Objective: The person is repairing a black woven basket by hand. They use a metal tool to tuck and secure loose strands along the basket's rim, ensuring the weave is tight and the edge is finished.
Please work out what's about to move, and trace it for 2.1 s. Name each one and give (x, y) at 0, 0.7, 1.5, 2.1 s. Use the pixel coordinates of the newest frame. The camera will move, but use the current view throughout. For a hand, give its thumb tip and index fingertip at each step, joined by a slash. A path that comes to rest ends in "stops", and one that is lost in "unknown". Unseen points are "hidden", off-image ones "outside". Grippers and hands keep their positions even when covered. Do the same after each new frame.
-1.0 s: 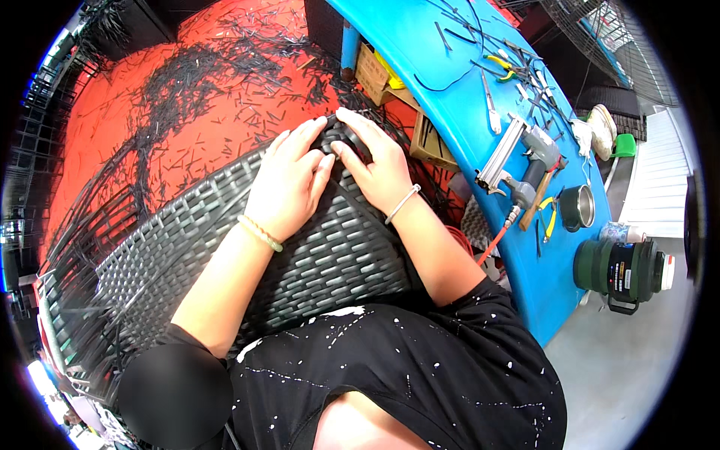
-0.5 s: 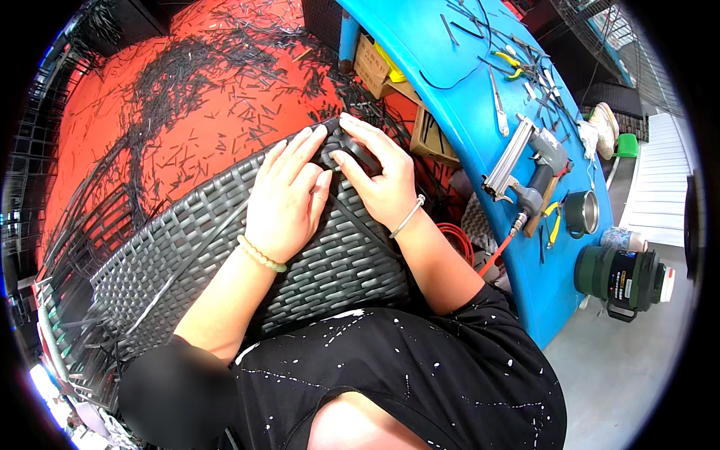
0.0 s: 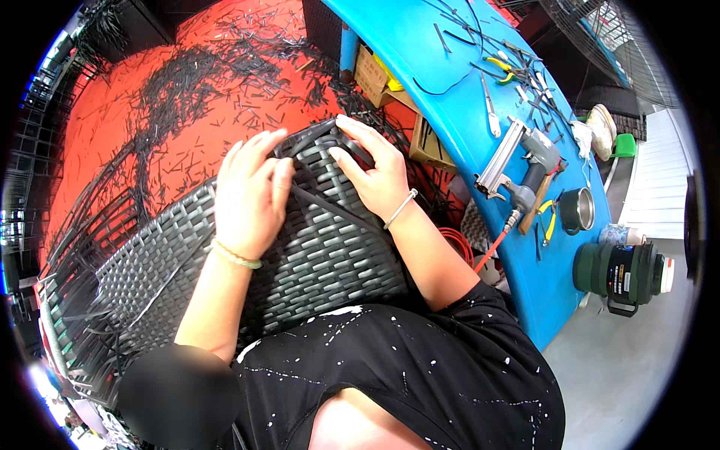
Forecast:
black plastic weaving strand: (328, 206) (379, 166) (346, 101) (346, 112)
left hand: (285, 162)/(281, 169) (349, 221)/(348, 213) (317, 150)/(320, 128) (332, 132)/(314, 116)
right hand: (335, 153)/(342, 122) (357, 217)/(342, 203) (365, 96)/(362, 95) (359, 100)/(369, 97)

